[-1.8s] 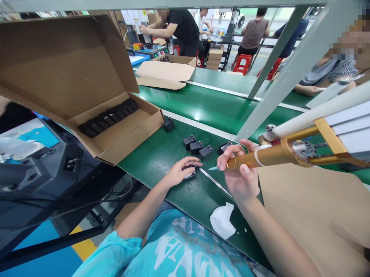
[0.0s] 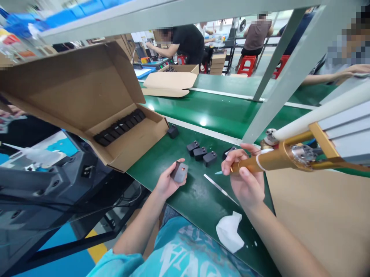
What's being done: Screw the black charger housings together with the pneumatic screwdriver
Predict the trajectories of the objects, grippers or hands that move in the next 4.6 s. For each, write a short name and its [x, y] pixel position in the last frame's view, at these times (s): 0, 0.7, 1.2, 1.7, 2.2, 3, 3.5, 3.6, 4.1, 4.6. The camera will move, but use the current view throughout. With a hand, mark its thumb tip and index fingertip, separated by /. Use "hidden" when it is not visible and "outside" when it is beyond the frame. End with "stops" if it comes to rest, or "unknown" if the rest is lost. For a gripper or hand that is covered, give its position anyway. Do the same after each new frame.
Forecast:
gold pneumatic tool: [280, 157] [283, 151] [264, 150] [261, 147] [278, 146] [286, 155] [276, 164] [277, 165] stops
black charger housing: [180, 172] [174, 130] stops
black charger housing: hidden hidden hidden hidden [235, 105] [194, 182] [200, 181] [201, 181] [201, 182] [205, 179]
left hand: [176, 162]/[185, 161] [180, 133]/[179, 125] [211, 130]/[212, 120] unknown
right hand: [241, 167]/[243, 148] [242, 163]/[244, 146] [241, 161]/[242, 143] [244, 158]/[235, 150] [249, 154]/[252, 138] [242, 164]/[242, 148] [240, 176]/[238, 158] [239, 177]/[237, 159] [239, 176]/[235, 167] [238, 178]/[234, 161]

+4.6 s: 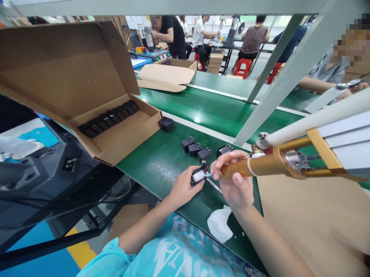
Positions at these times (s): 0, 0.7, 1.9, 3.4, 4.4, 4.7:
gold pneumatic tool: [275, 162] [275, 164] [274, 156] stops
black charger housing: [199, 175] [206, 179] [195, 170] [177, 151] [174, 129] [174, 129]
black charger housing: [188, 143] [188, 143] [188, 143] [188, 143] [182, 154] [184, 177]
left hand: [202, 181]/[201, 169] [211, 184]/[210, 171] [193, 174]/[199, 166] [175, 147]/[175, 139] [180, 158]/[184, 151] [182, 182]/[184, 169]
right hand: [235, 173]/[232, 157] [235, 173]/[230, 160] [242, 170]/[238, 150] [242, 165]/[238, 149] stops

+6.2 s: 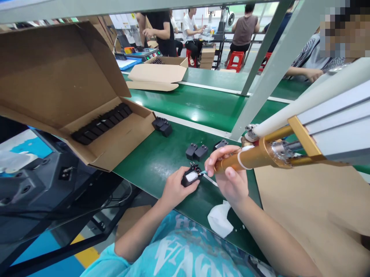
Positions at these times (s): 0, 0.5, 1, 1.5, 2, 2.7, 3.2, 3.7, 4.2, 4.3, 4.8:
black charger housing: [191, 176] [197, 174] [201, 175] [192, 171] [185, 171] [185, 174] [187, 174] [182, 173] [171, 135] [171, 132] [163, 146]
left hand: [196, 180]/[192, 173] [204, 179]/[199, 170] [209, 178]/[204, 169] [197, 176]/[194, 166] [190, 170]/[194, 163] [189, 172]/[192, 168] [190, 175]/[194, 171] [180, 165]/[183, 156] [177, 136]/[174, 128] [178, 132]/[174, 125] [163, 136]/[176, 130]
right hand: [227, 169]/[223, 155] [227, 171]/[223, 152] [226, 170]/[221, 160] [227, 172]/[229, 143] [226, 169]/[228, 144] [226, 168]/[227, 144] [226, 165]/[229, 144] [225, 165]/[229, 142] [226, 163]/[229, 143] [227, 162]/[229, 143] [229, 158]/[232, 140]

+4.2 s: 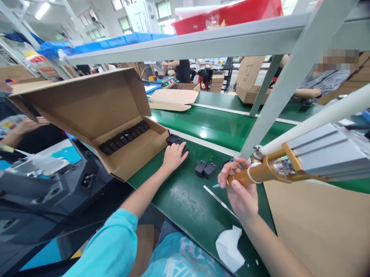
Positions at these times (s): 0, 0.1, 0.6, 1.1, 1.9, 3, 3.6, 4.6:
gold pneumatic tool: [267, 170] [267, 168] [271, 169] [273, 168] [275, 166] [272, 168] [272, 167] [269, 171]
black charger housing: [183, 150] [183, 147] [179, 158] [171, 162] [180, 142] [185, 148] stops
black charger housing: [201, 168] [201, 168] [201, 168] [201, 168] [201, 168] [195, 184] [193, 186] [202, 191]
left hand: [188, 152]/[186, 144] [189, 147]/[186, 141] [177, 151]/[188, 146] [176, 157]/[188, 148] [187, 147]/[188, 138] [200, 183]/[204, 180] [197, 188]/[200, 181] [207, 196]/[205, 183]

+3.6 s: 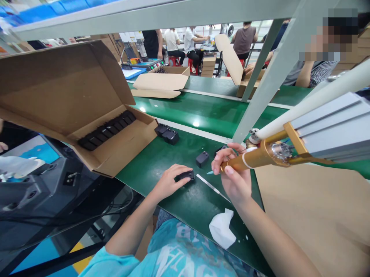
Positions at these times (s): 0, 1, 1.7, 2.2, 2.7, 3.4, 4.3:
gold pneumatic tool: [265, 154] [262, 158] [261, 160] [260, 163] [262, 159] [262, 159] [261, 157]
black charger housing: [185, 177] [194, 182] [197, 180] [204, 183] [200, 177] [192, 179] [192, 181]
left hand: [189, 178]/[193, 171] [200, 185]/[197, 173] [203, 184]/[200, 174] [213, 185]/[210, 176] [204, 182]/[200, 172] [196, 182]/[203, 168] [193, 172]/[193, 165]
right hand: [226, 167]/[231, 147] [224, 172]/[224, 154] [225, 176]/[223, 157] [222, 178]/[220, 168] [225, 176]/[224, 157] [227, 175]/[226, 156] [225, 172]/[225, 154]

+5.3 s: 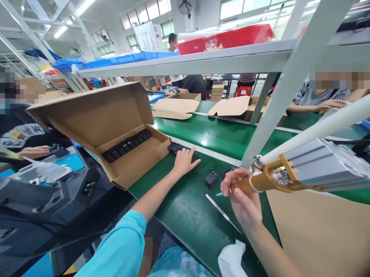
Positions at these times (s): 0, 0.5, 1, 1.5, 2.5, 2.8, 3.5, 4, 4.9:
gold pneumatic tool: [268, 178] [268, 179] [268, 178] [268, 177] [278, 171] [284, 165] [275, 169] [261, 173] [258, 174]
black charger housing: [176, 149] [176, 149] [177, 150] [179, 146] [190, 129] stops
black charger housing: [181, 153] [181, 153] [181, 150] [183, 149] [191, 132] stops
black charger housing: [229, 172] [229, 172] [229, 172] [229, 172] [229, 172] [233, 174] [191, 189] [192, 193] [196, 193]
black charger housing: [172, 147] [172, 146] [172, 146] [175, 144] [188, 127] stops
left hand: [197, 158]/[194, 147] [178, 158]/[176, 140] [183, 155]/[176, 141] [186, 155]/[179, 141] [214, 171]/[214, 158] [233, 186]/[237, 164] [190, 194]/[192, 179] [196, 198]/[194, 185] [202, 199]/[199, 189]
right hand: [237, 188]/[236, 173] [238, 187]/[237, 173] [238, 186]/[237, 172] [238, 185]/[238, 172] [245, 176]/[247, 164] [251, 172]/[254, 161] [241, 178]/[244, 164] [224, 183]/[226, 168] [222, 183]/[224, 170]

